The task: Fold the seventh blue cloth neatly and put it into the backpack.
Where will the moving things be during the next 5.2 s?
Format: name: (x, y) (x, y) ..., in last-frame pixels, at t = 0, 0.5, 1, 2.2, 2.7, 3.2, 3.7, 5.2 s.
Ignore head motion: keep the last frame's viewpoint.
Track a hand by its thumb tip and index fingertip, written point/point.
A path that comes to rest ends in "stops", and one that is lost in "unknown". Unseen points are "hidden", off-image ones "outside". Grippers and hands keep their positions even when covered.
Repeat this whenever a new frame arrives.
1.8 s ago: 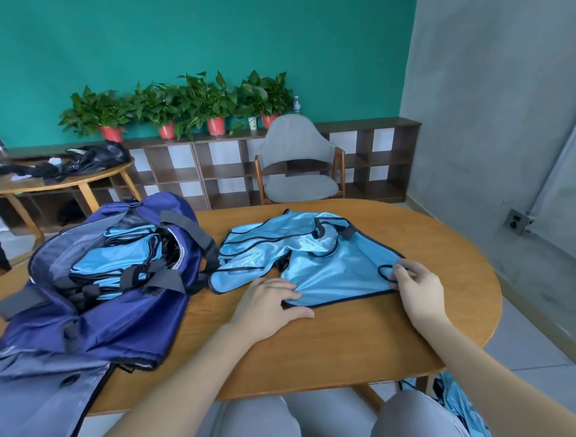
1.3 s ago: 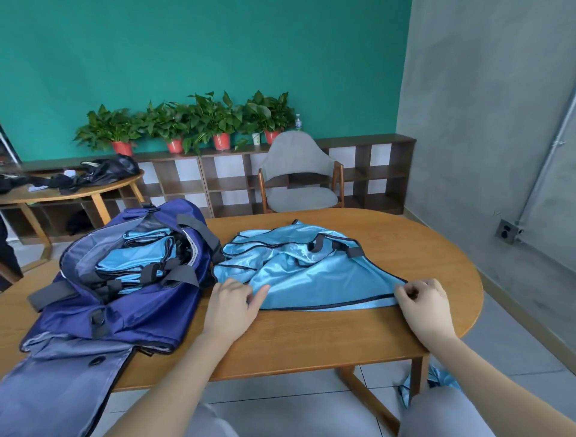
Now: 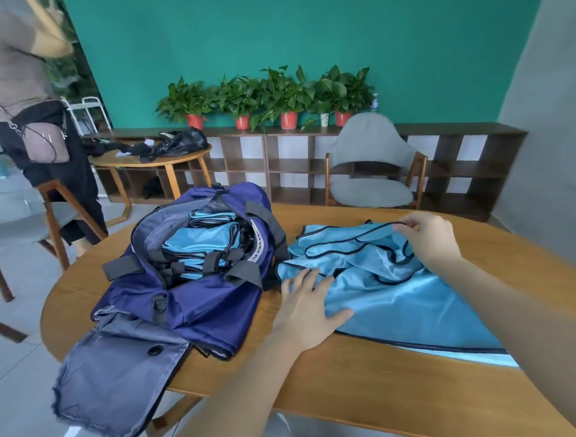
light blue satin vest with black trim: (383, 288) (402, 292) (384, 290) (403, 294) (423, 290) (452, 202) (568, 62) (444, 176)
left hand: (350, 306)/(332, 275) (350, 305)/(336, 280) (356, 322)/(347, 302) (379, 358)/(361, 320) (337, 257)/(347, 257) outside outside (296, 160)/(295, 161)
right hand: (396, 224)/(398, 225) (487, 256)/(488, 257) (368, 255)/(371, 258) (452, 352)/(461, 362) (515, 340)/(515, 344) outside unknown

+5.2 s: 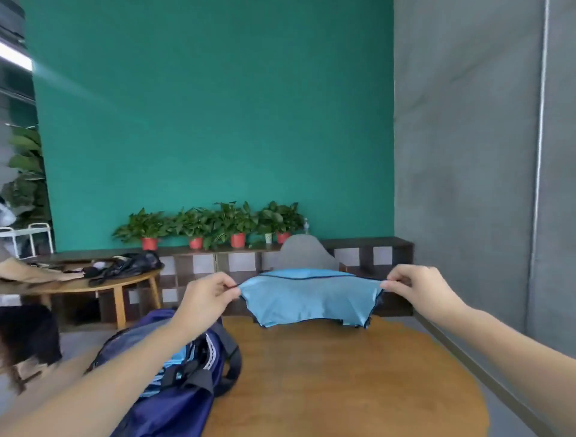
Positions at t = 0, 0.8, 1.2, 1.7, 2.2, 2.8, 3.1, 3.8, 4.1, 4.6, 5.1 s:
light blue satin vest with black trim: (311, 297) (326, 395) (325, 392) (324, 388) (321, 380) (325, 388) (324, 398) (323, 391) (321, 370) (319, 376) (319, 376)
left hand: (238, 292)/(237, 294) (280, 415)/(273, 418) (298, 342)/(297, 335) (297, 329)/(297, 323) (292, 320)/(292, 321) (263, 360)/(271, 354) (252, 427)/(264, 433) outside (270, 413)/(273, 404) outside/(271, 426) outside/(263, 429)
right hand: (382, 287)/(392, 292) (388, 422)/(395, 417) (344, 343)/(350, 351) (334, 324)/(331, 319) (329, 311)/(334, 316) (374, 352)/(375, 353) (408, 433)/(403, 432) outside (378, 415)/(376, 407) outside/(381, 426) (387, 434)/(385, 434)

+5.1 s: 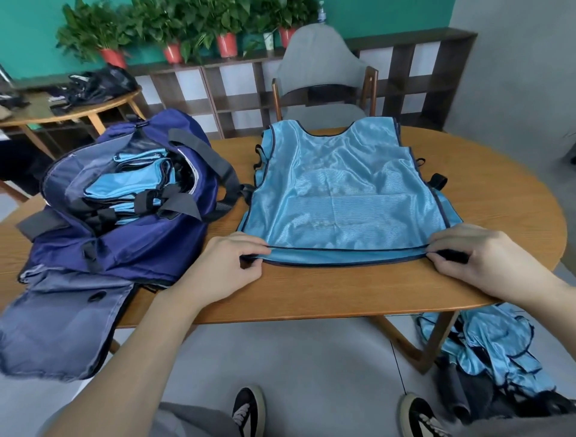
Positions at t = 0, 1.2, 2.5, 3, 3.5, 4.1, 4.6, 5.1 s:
light blue satin vest with black trim: (342, 194) (344, 186) (341, 184) (339, 183) (340, 180) (368, 103) hidden hidden
left hand: (259, 263)/(269, 251) (260, 241)/(264, 231) (253, 237)/(257, 229) (246, 234)/(250, 226) (240, 224)/(246, 217) outside unknown
right hand: (431, 255)/(424, 254) (424, 247)/(417, 241) (437, 232)/(433, 230) (435, 236)/(431, 229) (449, 225)/(442, 219) outside unknown

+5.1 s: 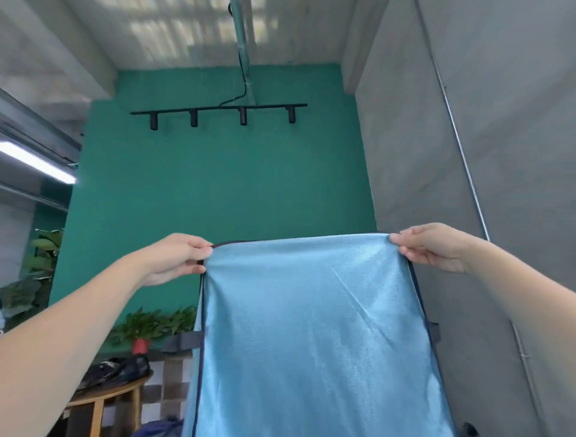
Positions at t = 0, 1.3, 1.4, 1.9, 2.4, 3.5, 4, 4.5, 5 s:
light blue satin vest with black trim: (315, 342) (297, 297) (302, 319) outside outside outside outside outside outside
left hand: (213, 255)/(219, 258) (243, 278)/(241, 275) (244, 312)/(244, 309) outside outside outside outside outside outside
right hand: (391, 240)/(394, 240) (341, 266)/(344, 265) (348, 295)/(352, 295) outside outside outside outside outside outside

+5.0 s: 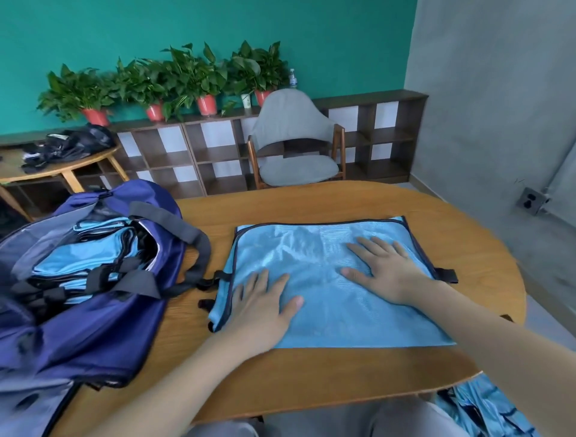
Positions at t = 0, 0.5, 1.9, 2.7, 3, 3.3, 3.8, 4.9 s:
light blue satin vest with black trim: (324, 281) (334, 280) (332, 275) (325, 277) (346, 319) (339, 320) (328, 287) (319, 289)
left hand: (298, 294)/(286, 269) (282, 235)/(277, 220) (286, 360)/(286, 334) (267, 324)/(265, 321) (244, 300)/(251, 289) (241, 268)/(247, 259) (259, 249)/(261, 246) (268, 272)/(270, 253)
right hand: (344, 269)/(348, 242) (339, 270)/(346, 247) (414, 331)/(407, 318) (419, 310)/(417, 310) (435, 316)/(435, 314) (423, 267)/(429, 276) (369, 238)/(374, 243) (299, 276)/(299, 261)

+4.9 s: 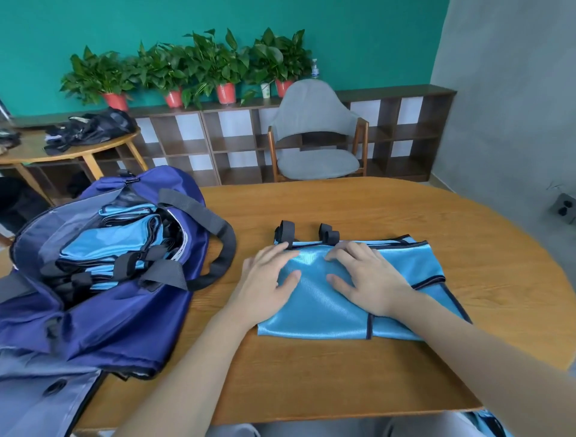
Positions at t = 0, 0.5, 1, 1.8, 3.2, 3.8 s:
left hand: (298, 270)/(299, 250) (315, 254)/(304, 245) (336, 252)/(314, 233) (336, 253)/(316, 231) (317, 259)/(313, 249) (335, 313)/(330, 282)
right hand: (330, 275)/(329, 259) (330, 235)/(338, 229) (330, 239)/(329, 227) (336, 238)/(335, 217) (359, 252)/(373, 237) (370, 344)/(368, 315)

